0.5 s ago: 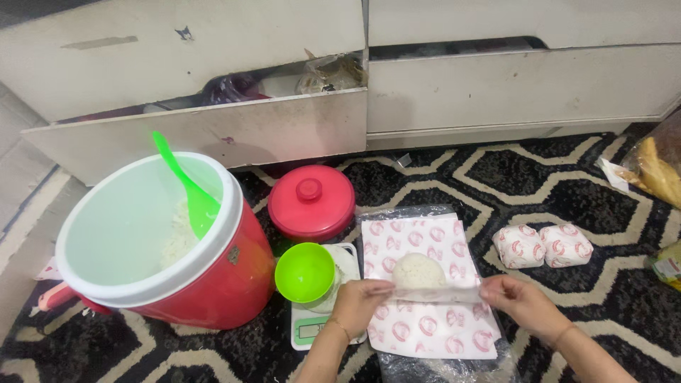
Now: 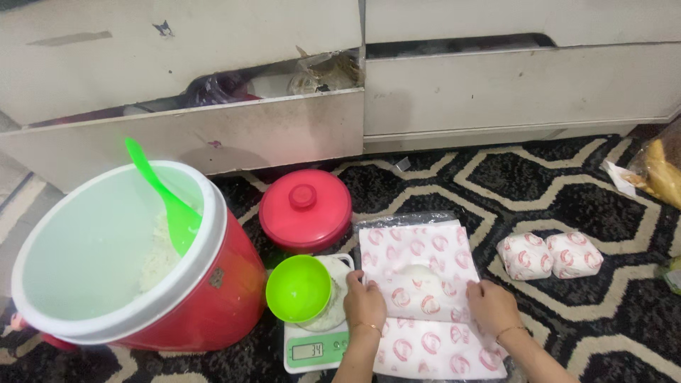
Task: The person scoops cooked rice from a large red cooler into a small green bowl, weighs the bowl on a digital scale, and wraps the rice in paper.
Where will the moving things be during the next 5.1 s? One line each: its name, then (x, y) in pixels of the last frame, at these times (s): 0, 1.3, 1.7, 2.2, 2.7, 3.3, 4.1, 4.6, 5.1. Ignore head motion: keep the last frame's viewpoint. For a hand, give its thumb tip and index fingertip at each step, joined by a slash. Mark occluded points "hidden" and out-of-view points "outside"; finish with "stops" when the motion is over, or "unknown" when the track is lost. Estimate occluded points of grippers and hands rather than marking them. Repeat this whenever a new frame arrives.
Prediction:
white wrapping paper with red print: (424, 295) (416, 283) (423, 293) (425, 292) (423, 295) (422, 291) (418, 289) (416, 288) (409, 285)
left hand: (370, 281)/(359, 273) (440, 329)/(432, 289) (423, 311)/(418, 302) (406, 296)/(409, 266) (402, 327)/(395, 304) (383, 299)/(390, 294) (391, 292)/(389, 281) (412, 325)/(394, 290) (406, 306)/(397, 268)
right hand: (470, 282)/(474, 295) (424, 274)/(428, 275) (436, 304)/(426, 292) (434, 321)/(425, 299) (443, 323)/(446, 299) (448, 300)/(452, 295) (449, 282)/(447, 282) (433, 309)/(445, 275) (425, 255)/(421, 280)

